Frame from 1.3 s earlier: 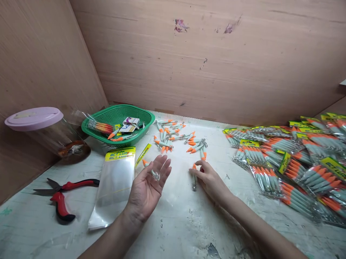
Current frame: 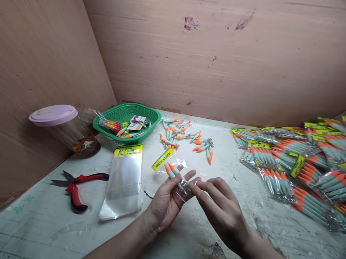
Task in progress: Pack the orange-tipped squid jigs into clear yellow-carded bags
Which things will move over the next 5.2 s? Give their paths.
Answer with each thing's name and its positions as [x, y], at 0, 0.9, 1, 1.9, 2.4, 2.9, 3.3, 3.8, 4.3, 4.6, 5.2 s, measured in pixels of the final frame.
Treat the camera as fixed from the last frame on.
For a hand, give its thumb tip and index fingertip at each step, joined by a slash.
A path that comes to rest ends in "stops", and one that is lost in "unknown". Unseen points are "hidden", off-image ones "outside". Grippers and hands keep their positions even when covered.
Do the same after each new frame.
clear bag with yellow header: [175, 177] [168, 175] [166, 174] [158, 168] [160, 170] [167, 169] [176, 178] [174, 176] [176, 177] [175, 177] [173, 176]
orange-tipped squid jig: [174, 178] [165, 173] [163, 171] [154, 166] [157, 167] [163, 169] [172, 177] [172, 179] [173, 181] [172, 181] [170, 178]
orange-tipped squid jig: [178, 176] [169, 170] [166, 168] [158, 163] [160, 164] [167, 166] [177, 175] [175, 175] [176, 177] [175, 177] [174, 175]
orange-tipped squid jig: [203, 148] [197, 168] [195, 177] [180, 206] [171, 215] [203, 198] [183, 177] [180, 172] [181, 173] [180, 173] [178, 171]
orange-tipped squid jig: [208, 156] [208, 156] [208, 156] [208, 156] [208, 156] [208, 156] [208, 156] [208, 156] [207, 188] [204, 196] [212, 188]
orange-tipped squid jig: hidden [195, 152] [194, 156] [183, 156] stops
left hand: [179, 174]/[182, 166] [170, 166]/[175, 161] [166, 164]/[172, 159] [159, 159]/[165, 154] [160, 160]/[166, 155] [166, 162]/[173, 159] [177, 170]/[186, 168] [181, 176]/[180, 162] [182, 177]/[177, 162] [182, 176]/[176, 161] [179, 174]/[175, 160]
right hand: [200, 200]/[186, 190] [211, 171]/[209, 171] [209, 181]/[206, 180] [195, 229]/[182, 226] [181, 243]/[173, 239] [225, 235]/[209, 232] [204, 199]/[193, 192] [221, 184]/[217, 179] [208, 192]/[202, 191] [218, 188]/[206, 187] [222, 212]/[216, 202]

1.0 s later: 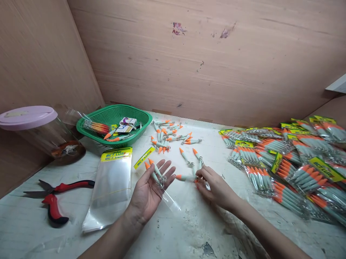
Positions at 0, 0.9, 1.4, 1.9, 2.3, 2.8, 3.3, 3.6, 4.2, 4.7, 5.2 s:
clear bag with yellow header: [157, 176] [148, 171] [151, 173] [157, 171] [167, 180] [165, 179] [167, 179] [166, 179] [163, 179] [163, 180] [168, 185]
orange-tipped squid jig: [153, 173] [144, 168] [147, 170] [153, 171] [163, 179] [162, 181] [163, 183] [162, 184] [160, 181] [159, 182] [164, 187]
orange-tipped squid jig: [157, 170] [147, 165] [150, 166] [156, 169] [167, 178] [164, 178] [164, 179] [164, 179] [163, 177] [165, 179] [169, 184]
orange-tipped squid jig: [186, 178] [171, 209] [162, 219] [192, 198] [173, 179] [170, 173] [171, 174] [171, 174] [169, 173] [169, 175] [174, 180]
orange-tipped squid jig: [195, 171] [195, 171] [195, 171] [195, 171] [195, 171] [195, 171] [195, 189] [192, 196] [198, 188] [218, 199] [191, 196]
orange-tipped squid jig: [185, 157] [174, 157] stops
left hand: [156, 166]/[162, 161] [149, 161]/[155, 156] [151, 162]/[157, 157] [157, 164]/[164, 161] [167, 172]/[176, 169] [172, 178]/[171, 164] [173, 179]/[168, 163] [172, 178]/[167, 163] [169, 176]/[166, 162] [168, 175]/[167, 164] [173, 178]/[173, 168]
right hand: [200, 181]/[197, 180] [186, 231]/[172, 229] [172, 246]/[163, 243] [213, 233]/[197, 232] [193, 200]/[183, 194] [210, 183]/[206, 179] [198, 192]/[193, 192] [208, 188]/[197, 187] [211, 211]/[205, 202] [237, 235]/[231, 223] [212, 223]/[205, 210]

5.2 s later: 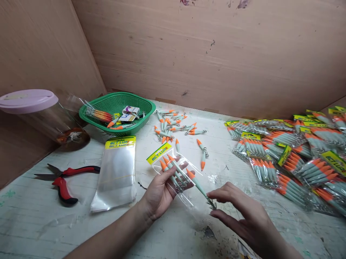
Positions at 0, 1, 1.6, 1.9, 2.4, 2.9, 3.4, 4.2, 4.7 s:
clear bag with yellow header: [172, 173] [177, 176] [168, 171] [165, 168] [151, 158] [157, 161] [157, 161] [158, 161] [159, 162]
orange-tipped squid jig: [168, 175] [172, 182] [163, 174] [160, 171] [146, 159] [153, 164] [152, 165] [153, 165] [155, 166]
orange-tipped squid jig: [173, 172] [177, 178] [168, 172] [164, 168] [150, 156] [156, 161] [156, 161] [158, 162] [159, 163]
orange-tipped squid jig: [177, 168] [181, 175] [172, 169] [169, 165] [154, 153] [160, 157] [160, 158] [161, 159] [162, 159]
orange-tipped squid jig: [197, 184] [188, 173] [175, 164] [172, 162] [156, 149] [163, 153] [163, 153] [164, 154] [165, 155]
orange-tipped squid jig: [203, 160] [203, 160] [203, 160] [202, 162] [206, 156] [200, 166] [199, 165] [209, 180] [205, 187]
left hand: [176, 166]/[177, 157] [183, 174]/[187, 163] [172, 164]/[174, 157] [168, 160]/[170, 153] [153, 149]/[156, 141] [160, 154]/[163, 145] [160, 153]/[162, 146] [161, 154]/[164, 147] [162, 155]/[165, 148]
right hand: [215, 210]/[209, 198] [205, 194]/[211, 194] [214, 153]/[203, 149] [205, 159]/[199, 161] [205, 155]/[200, 153] [206, 179]/[200, 172] [203, 177]/[201, 174] [225, 208]/[222, 198] [227, 215]/[226, 205]

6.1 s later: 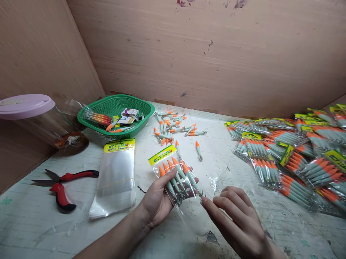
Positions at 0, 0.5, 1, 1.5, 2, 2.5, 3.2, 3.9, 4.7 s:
clear bag with yellow header: [174, 177] [175, 179] [178, 178] [176, 181] [178, 183] [183, 186] [193, 201] [195, 203] [196, 201]
orange-tipped squid jig: [168, 183] [169, 186] [171, 186] [172, 188] [173, 191] [177, 194] [185, 203] [187, 205] [188, 205]
orange-tipped squid jig: [172, 179] [174, 182] [177, 182] [176, 184] [178, 188] [182, 192] [191, 202] stops
orange-tipped squid jig: [177, 176] [179, 179] [181, 179] [182, 182] [183, 185] [187, 190] [195, 201] stops
orange-tipped squid jig: [182, 173] [183, 176] [185, 175] [186, 178] [187, 182] [192, 188] [200, 200] stops
orange-tipped squid jig: [190, 178] [191, 179] [194, 181] [195, 181] [194, 183] [197, 188] [206, 208] [207, 208] [209, 205]
left hand: [178, 170]/[184, 164] [180, 171]/[187, 169] [184, 175]/[192, 172] [181, 174]/[188, 172] [185, 177]/[191, 176] [193, 187]/[195, 184] [201, 232]/[208, 201] [199, 223]/[211, 210] [203, 222]/[209, 226]
right hand: [217, 211]/[203, 204] [219, 219]/[201, 210] [212, 206]/[210, 201] [214, 208]/[207, 205] [219, 220]/[203, 210] [208, 219]/[210, 212] [219, 230]/[212, 228] [221, 227]/[212, 230] [222, 233]/[223, 234]

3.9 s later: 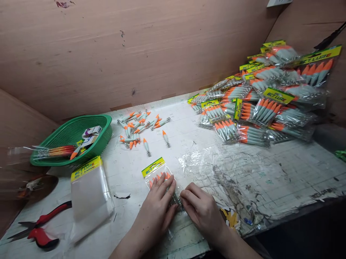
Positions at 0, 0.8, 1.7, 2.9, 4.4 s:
clear bag with yellow header: [162, 187] [162, 185] [159, 185] [154, 194] [160, 211]
orange-tipped squid jig: [156, 192] [155, 192] [154, 190] [151, 198] [157, 216]
orange-tipped squid jig: [161, 189] [160, 188] [158, 187] [155, 194] [161, 212]
orange-tipped squid jig: [165, 186] [164, 185] [162, 185] [159, 191] [165, 210]
orange-tipped squid jig: [169, 184] [168, 183] [166, 183] [163, 188] [169, 207]
orange-tipped squid jig: [174, 186] [174, 184] [171, 185] [167, 184] [173, 204]
left hand: [171, 202]/[178, 186] [170, 200]/[176, 201] [169, 197]/[173, 175] [159, 219]/[149, 201] [156, 248]/[161, 254]
right hand: [184, 196]/[180, 202] [187, 201]/[186, 202] [184, 199]/[182, 206] [165, 229]/[167, 236] [190, 227]/[189, 236]

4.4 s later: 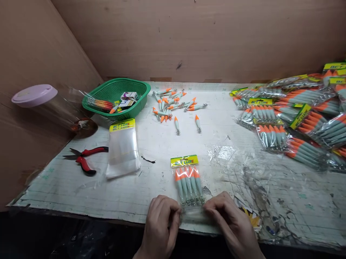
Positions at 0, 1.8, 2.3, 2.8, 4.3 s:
clear bag with yellow header: [188, 183] [265, 114] [261, 112] stops
orange-tipped squid jig: [198, 123] [198, 123] [198, 123] [198, 123] [179, 155]
clear bag with yellow header: [123, 148] [123, 148] [110, 141] [91, 131] [153, 138]
right hand: [212, 208]/[210, 215] [259, 115]/[262, 108] [201, 187]/[204, 180] [200, 192]/[198, 173] [189, 171]/[179, 171]

